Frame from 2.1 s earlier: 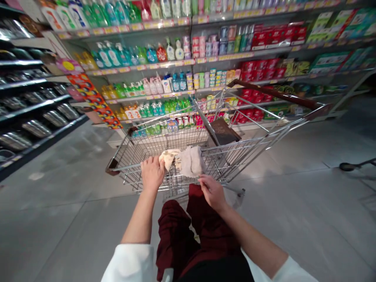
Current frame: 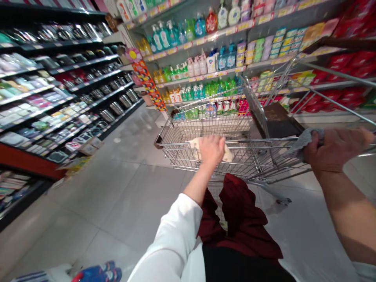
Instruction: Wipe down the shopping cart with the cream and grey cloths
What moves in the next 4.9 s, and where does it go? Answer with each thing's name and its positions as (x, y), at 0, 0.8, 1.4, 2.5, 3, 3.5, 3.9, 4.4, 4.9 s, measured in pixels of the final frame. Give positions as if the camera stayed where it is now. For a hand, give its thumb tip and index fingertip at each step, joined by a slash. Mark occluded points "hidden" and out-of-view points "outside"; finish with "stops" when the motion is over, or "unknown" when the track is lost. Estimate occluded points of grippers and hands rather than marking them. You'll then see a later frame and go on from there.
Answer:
cream patterned cloth: (211, 150) (170, 149) (231, 152) (180, 151) (232, 151) (227, 145) (246, 150) (268, 152) (206, 153)
grey cloth: (304, 141) (304, 142) (300, 141) (294, 142) (289, 143) (289, 143) (289, 142) (289, 143) (294, 141)
left hand: (222, 139)/(218, 141) (173, 144)/(169, 146) (240, 152)/(226, 145) (180, 152)/(176, 150) (233, 150)/(232, 138) (223, 141)/(219, 145) (243, 157)/(243, 141) (267, 148)/(269, 139) (203, 149)/(201, 145)
right hand: (308, 135)/(319, 141) (304, 137)/(313, 141) (304, 135)/(311, 140) (298, 134)/(305, 139) (298, 132)/(301, 138) (297, 132)/(302, 138) (299, 132)/(302, 137) (297, 134)/(302, 139) (294, 137)/(303, 140)

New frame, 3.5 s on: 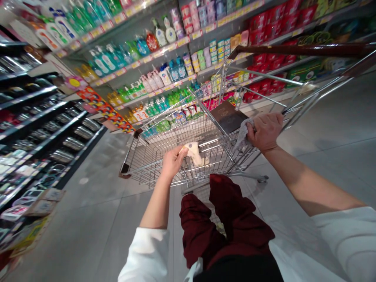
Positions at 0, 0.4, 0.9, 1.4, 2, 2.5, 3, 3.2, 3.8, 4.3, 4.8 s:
cream patterned cloth: (194, 154) (209, 153) (230, 147) (179, 166) (168, 171) (194, 161) stops
grey cloth: (243, 134) (243, 133) (243, 133) (247, 131) (242, 134) (233, 137) (211, 149) (230, 141) (257, 130) (261, 128) (253, 133)
left hand: (188, 151)/(188, 155) (209, 161)/(205, 146) (228, 144)/(227, 135) (175, 164)/(172, 160) (165, 167)/(162, 163) (197, 156)/(192, 152) (197, 156)/(193, 152) stops
right hand: (244, 124)/(250, 127) (245, 123)/(249, 126) (245, 125)/(250, 127) (245, 127)/(252, 128) (244, 126)/(249, 128) (233, 125)/(236, 128) (216, 148)/(211, 146) (234, 143)/(228, 140) (282, 129)/(264, 122) (252, 149)/(247, 141) unknown

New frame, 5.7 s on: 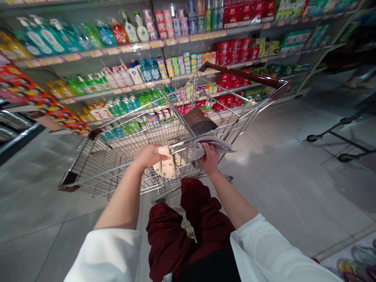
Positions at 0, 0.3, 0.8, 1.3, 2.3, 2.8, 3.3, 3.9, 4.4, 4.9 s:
grey cloth: (209, 146) (204, 162) (195, 165) (194, 164) (225, 146) (243, 135) (233, 147) (263, 114) (236, 142) (276, 114)
right hand: (200, 154)/(199, 145) (198, 167)/(195, 159) (190, 172)/(185, 167) (187, 170)/(183, 166) unknown

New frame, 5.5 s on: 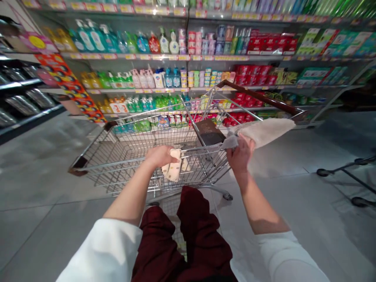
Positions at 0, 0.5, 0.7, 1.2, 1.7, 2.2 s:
cream patterned cloth: (173, 165) (171, 167) (145, 172) (107, 180) (170, 168) (171, 161)
grey cloth: (258, 132) (200, 146) (201, 146) (198, 146) stops
left hand: (179, 161)/(173, 155) (176, 162)/(170, 155) (147, 168)/(140, 162) (113, 178)/(109, 171) (175, 164)/(173, 156) (170, 159)/(169, 147)
right hand: (229, 146)/(231, 139) (203, 155)/(201, 147) (204, 157)/(200, 149) (200, 157)/(201, 153) stops

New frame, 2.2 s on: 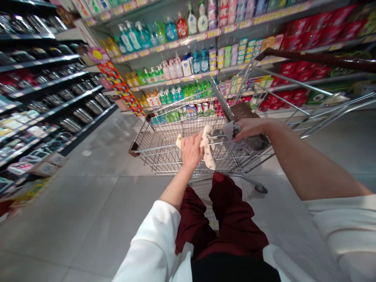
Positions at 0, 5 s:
cream patterned cloth: (205, 146) (180, 147)
left hand: (204, 144)/(202, 133) (181, 143)/(183, 144)

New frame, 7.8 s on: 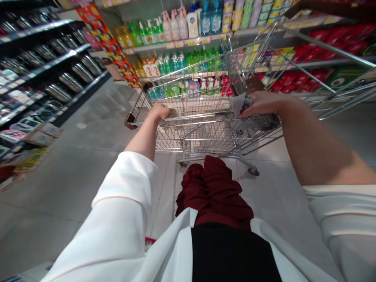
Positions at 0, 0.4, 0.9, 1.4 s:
cream patterned cloth: (169, 114) (169, 115) (174, 119) (179, 123)
grey cloth: (243, 107) (242, 106) (241, 104) (251, 102)
right hand: (239, 116)/(241, 113) (239, 116)/(241, 113) (239, 116)/(241, 112) (248, 112)/(248, 111)

